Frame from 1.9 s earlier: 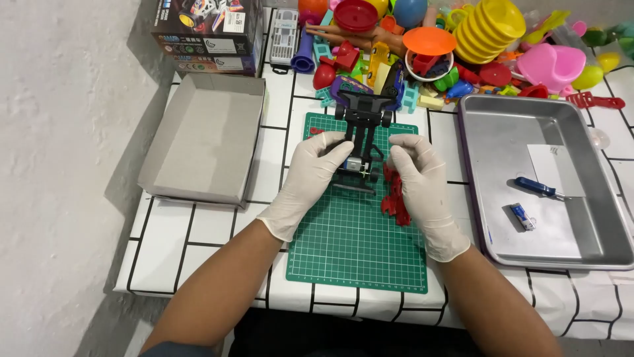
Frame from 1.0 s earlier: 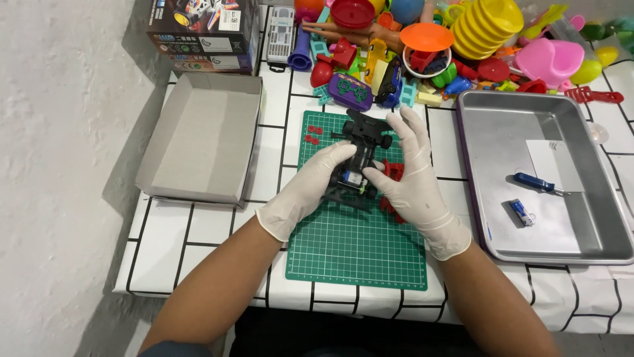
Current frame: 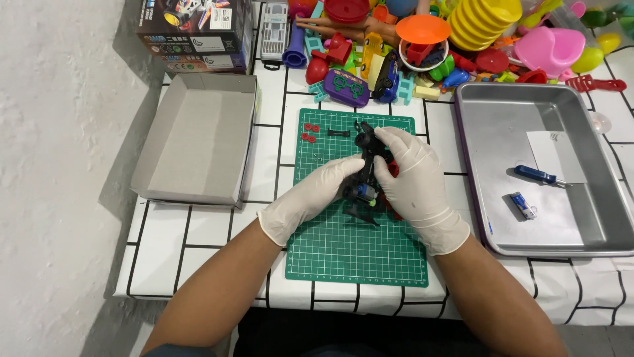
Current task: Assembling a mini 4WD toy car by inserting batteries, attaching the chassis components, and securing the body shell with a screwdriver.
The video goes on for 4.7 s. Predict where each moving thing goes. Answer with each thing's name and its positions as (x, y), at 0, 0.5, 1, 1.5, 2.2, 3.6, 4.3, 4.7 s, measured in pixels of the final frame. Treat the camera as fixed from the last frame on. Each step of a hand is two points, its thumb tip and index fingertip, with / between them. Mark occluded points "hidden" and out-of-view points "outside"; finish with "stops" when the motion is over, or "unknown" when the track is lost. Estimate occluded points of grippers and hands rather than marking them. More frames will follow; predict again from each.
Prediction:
black toy car chassis: (367, 175) (365, 175) (359, 169) (362, 169) (358, 165) (358, 169) stops
blue and white AA battery: (489, 227) (489, 227) (489, 227) (489, 227) (493, 216) (364, 159) stops
left hand: (371, 160)/(387, 155) (366, 162)/(384, 161) (363, 159)/(377, 160) (356, 150)/(380, 172) (352, 146)/(378, 167) (358, 149)/(375, 144) (364, 151)/(380, 140) (368, 162)/(385, 149)
right hand: (378, 157)/(374, 130) (381, 158)/(375, 131) (380, 150)/(376, 129) (501, 210)/(485, 191) (504, 225)/(485, 215) (370, 174)/(365, 159) (364, 175)/(362, 165) (365, 174)/(376, 143)

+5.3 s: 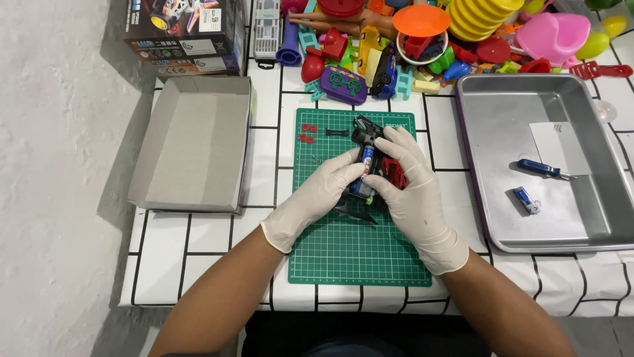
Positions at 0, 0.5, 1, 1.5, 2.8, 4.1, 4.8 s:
blue and white AA battery: (367, 161) (366, 162) (357, 155) (358, 156) (355, 153) (358, 153) (359, 158)
blue and white AA battery: (526, 200) (526, 200) (526, 200) (526, 200) (418, 161) (365, 157) (368, 158)
left hand: (367, 168)/(383, 149) (376, 176)/(386, 163) (368, 164)/(372, 150) (372, 165)/(374, 147) (359, 160)/(371, 145) (371, 160)/(375, 148) (378, 165)/(377, 149)
right hand: (362, 178)/(377, 140) (361, 183)/(374, 143) (401, 153)/(412, 124) (381, 165)/(391, 130) (411, 165)/(413, 146) (375, 153)/(371, 135) (365, 161)/(395, 110)

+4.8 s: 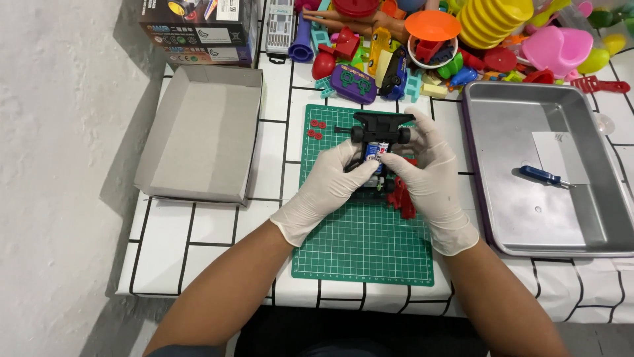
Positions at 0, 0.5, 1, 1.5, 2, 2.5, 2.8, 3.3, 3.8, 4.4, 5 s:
blue and white AA battery: (371, 153) (374, 162) (374, 165) (375, 166) (373, 166) (372, 165) (369, 158) (362, 145) (368, 147) (364, 142) (374, 147)
blue and white AA battery: (382, 153) (385, 163) (384, 166) (384, 167) (383, 167) (382, 166) (379, 159) (372, 145) (381, 148) (393, 163) (396, 163)
left hand: (389, 161)/(389, 146) (394, 171)/(390, 156) (395, 176)/(388, 161) (394, 177)/(388, 162) (393, 177)/(387, 163) (394, 174)/(387, 161) (392, 168)/(384, 156) (382, 151)/(376, 140) (378, 150)/(381, 143) (369, 142)/(368, 131) (371, 146)/(374, 133)
right hand: (376, 157)/(408, 109) (391, 151)/(398, 126) (385, 152)/(393, 138) (384, 151)/(392, 139) (383, 152)/(390, 139) (381, 152)/(387, 138) (390, 144)/(399, 117) (378, 154)/(376, 134) (375, 154)/(383, 143) (367, 165)/(374, 149) (375, 161)/(378, 157)

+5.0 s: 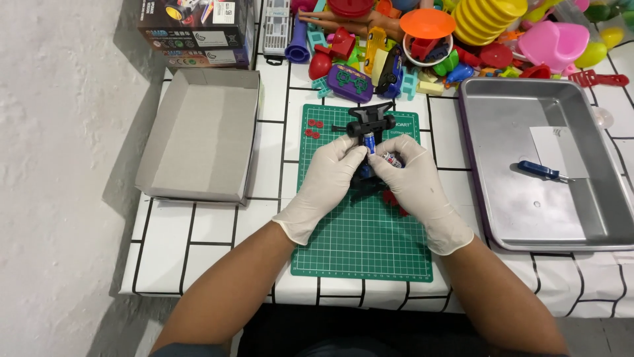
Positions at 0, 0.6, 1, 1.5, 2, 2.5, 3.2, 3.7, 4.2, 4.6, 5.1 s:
black toy car chassis: (369, 150) (356, 143) (355, 142) (341, 136) (346, 155) (354, 165) (356, 173) (355, 177) stops
blue and white AA battery: (371, 145) (507, 173) (495, 201) stops
blue and white AA battery: (392, 161) (463, 187) (511, 204) (499, 229) stops
left hand: (367, 144)/(370, 131) (348, 137)/(356, 132) (347, 136)/(352, 130) (332, 129)/(337, 124) (337, 147)/(340, 141) (344, 157)/(342, 150) (341, 175)/(343, 160) (341, 176)/(342, 163) (331, 158)/(336, 156) (323, 127)/(326, 127) (333, 123)/(333, 128)
right hand: (372, 159)/(375, 155) (516, 187)/(515, 194) (496, 204)/(494, 208) (496, 208)/(493, 203) (385, 171)/(377, 150) (373, 183)/(368, 167) (378, 184)/(370, 174) (376, 186)/(370, 175) (385, 177)/(377, 175) (379, 144)/(365, 137) (364, 129)/(354, 131)

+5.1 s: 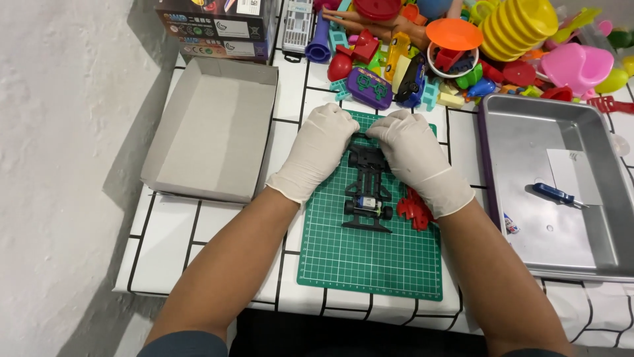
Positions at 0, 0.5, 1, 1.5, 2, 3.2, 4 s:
black plastic battery clip: (363, 136) (377, 152) (372, 174) (373, 176) (374, 180) (374, 178) (371, 183)
left hand: (349, 128)/(349, 134) (368, 149)/(379, 143) (363, 178)/(364, 172) (362, 179)/(361, 178) (364, 184)/(360, 183) (362, 180)/(359, 183) (360, 150)/(361, 159)
right hand: (382, 137)/(371, 139) (393, 161)/(386, 149) (385, 180)/(377, 173) (386, 182)/(378, 177) (386, 184)/(379, 183) (387, 183)/(377, 179) (426, 178)/(427, 165)

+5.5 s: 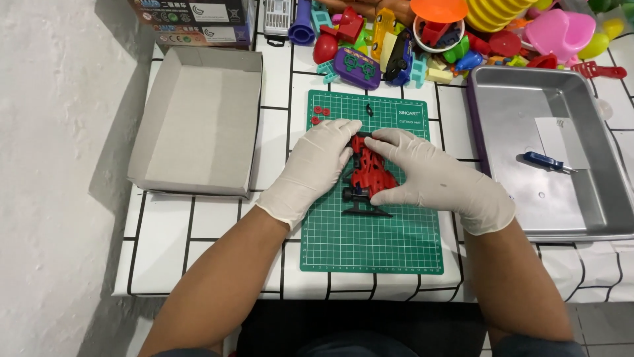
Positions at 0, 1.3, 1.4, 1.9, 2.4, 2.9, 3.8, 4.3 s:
black toy car chassis: (363, 177) (365, 173) (366, 173) (369, 165) (372, 142) (368, 143) (370, 144) (368, 149)
red car body shell: (371, 169) (374, 165) (374, 164) (376, 157) (378, 141) stops
left hand: (349, 151)/(359, 127) (367, 150)/(344, 127) (367, 147)/(345, 127) (369, 143)/(351, 117) (388, 140)/(387, 113) (383, 136)/(389, 110) (384, 140)/(391, 106) (386, 144)/(388, 140)
right hand: (372, 205)/(367, 144) (365, 206)/(362, 134) (368, 212)/(365, 132) (370, 201)/(370, 120) (369, 174)/(385, 116) (367, 184)/(380, 121) (372, 185)/(387, 117) (377, 190)/(380, 114)

